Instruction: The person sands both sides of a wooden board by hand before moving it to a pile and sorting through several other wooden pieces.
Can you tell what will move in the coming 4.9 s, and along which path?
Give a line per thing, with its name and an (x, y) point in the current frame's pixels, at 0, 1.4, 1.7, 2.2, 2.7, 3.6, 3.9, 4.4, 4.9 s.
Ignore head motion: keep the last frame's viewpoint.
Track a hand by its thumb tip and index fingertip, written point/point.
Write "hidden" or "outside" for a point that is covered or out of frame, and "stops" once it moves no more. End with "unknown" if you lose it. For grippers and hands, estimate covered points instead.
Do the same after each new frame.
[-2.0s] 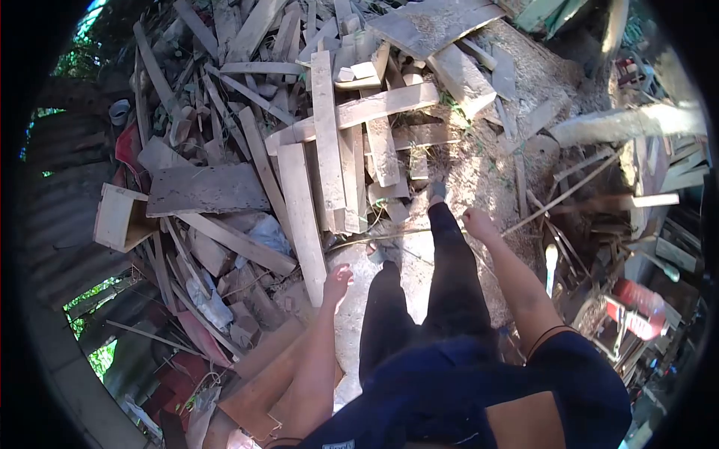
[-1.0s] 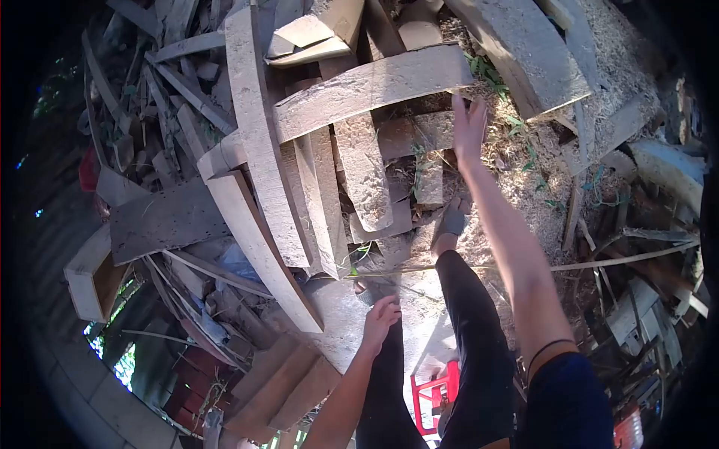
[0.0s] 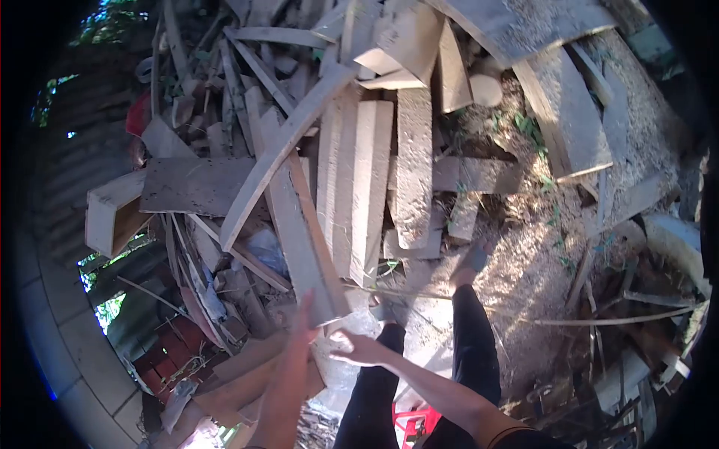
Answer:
thick pale wooden plank: (294, 219) (284, 201) stops
wide rectangular wooden board: (452, 67) (458, 89) (461, 154) (399, 252) (344, 241) (328, 194) stops
long rough wooden beam: (413, 152) (413, 152) (413, 152) (413, 152) (413, 152) (413, 152) (413, 152) (413, 152) (442, 158)
left hand: (307, 292)/(316, 289) (342, 353)/(341, 349) (392, 308)/(393, 299) (360, 295)/(364, 275) (311, 306)/(313, 286) (363, 297)/(360, 280) (362, 311)/(359, 296) (391, 236)/(387, 235) (372, 303)/(370, 291)
right hand: (330, 353)/(335, 335) (474, 111)/(477, 115) (476, 215)/(479, 219) (388, 329)/(413, 310) (374, 311)/(388, 297) (492, 183)/(482, 157) (495, 188)/(483, 159) (434, 216)/(441, 215) (468, 214)/(468, 212)

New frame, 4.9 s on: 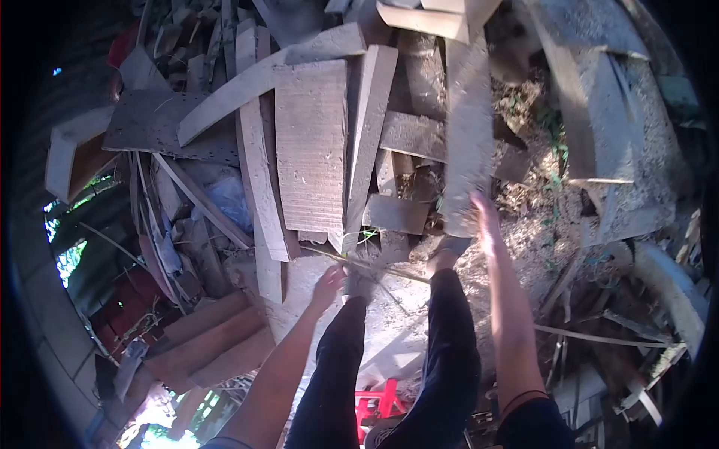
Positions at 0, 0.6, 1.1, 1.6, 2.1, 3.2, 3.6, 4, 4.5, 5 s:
long rough wooden beam: (469, 118) (471, 105) (465, 103) stops
large dusty grey board: (584, 22) (584, 22) (584, 22) (584, 22) (584, 22) (637, 104) stops
folded brown cardboard piece: (436, 16) (436, 16) (436, 16) (436, 16) (436, 16) (436, 16) (436, 16) (437, 23) (491, 42) (231, 31)
left hand: (343, 277)/(341, 263) (340, 290)/(340, 278) (302, 286)/(301, 279) (490, 289)/(477, 242) (479, 146)/(471, 137) (389, 34)/(386, 47) outside/(410, 36) (416, 37)/(416, 52) (413, 2)/(409, 8) (272, 37)/(276, 44)
right hand: (473, 193)/(470, 192) (455, 232)/(471, 222) (401, 275)/(403, 271) (606, 301)/(605, 292) (579, 216)/(562, 218) (645, 245)/(639, 240) (596, 226)/(582, 227) (526, 159)/(511, 164) (566, 131)/(553, 138) (529, 110)/(520, 123)

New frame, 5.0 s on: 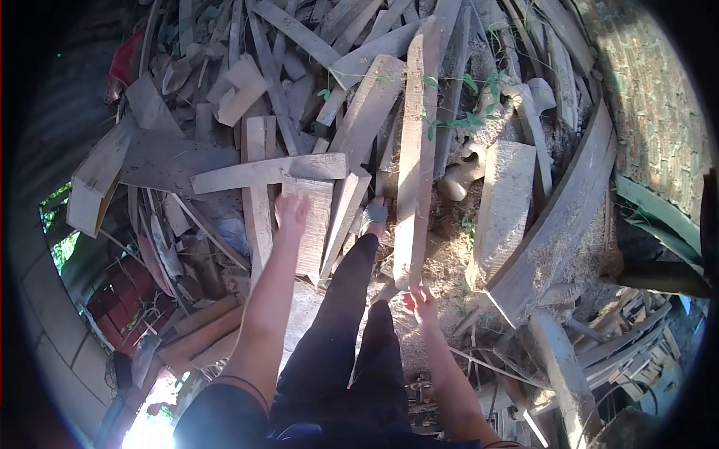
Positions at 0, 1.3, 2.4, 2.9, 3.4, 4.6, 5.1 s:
short flat grey plank: (373, 54) (373, 54) (373, 54) (368, 57) (373, 30) (343, 159) (321, 231)
left hand: (290, 195)/(291, 194) (338, 235)/(336, 225) (331, 106)/(334, 111) (346, 73)/(343, 75) (350, 39)/(342, 39) (315, 214)/(330, 200) (319, 241)/(305, 212)
right hand: (411, 288)/(409, 287) (424, 277)/(423, 273) (420, 153)/(431, 150) (419, 151)/(431, 144) (415, 154)/(436, 141) (403, 208)/(418, 195) (426, 325)/(426, 320)

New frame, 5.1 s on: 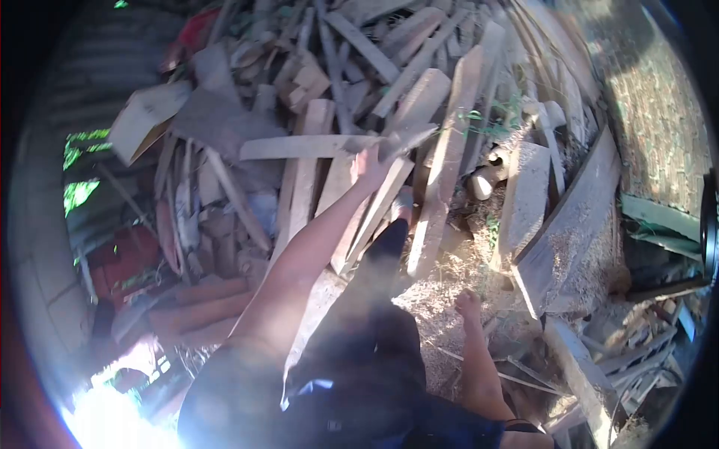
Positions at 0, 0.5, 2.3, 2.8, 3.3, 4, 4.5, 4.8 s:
short flat grey plank: (399, 144) (285, 285) (351, 244) (346, 176) (347, 165) stops
left hand: (386, 168)/(378, 143) (265, 307)/(269, 303) (243, 396)/(246, 392) (207, 379)/(211, 372) (225, 399)/(228, 396) (257, 422)/(258, 421) (249, 418)/(252, 414) (250, 414)/(253, 410)
right hand: (459, 292)/(458, 290) (452, 367)/(450, 363) (319, 317)/(330, 310) (313, 254)/(315, 252) (225, 273)/(228, 273) (205, 368)/(207, 364) (219, 362)/(221, 357) (210, 352)/(212, 350)

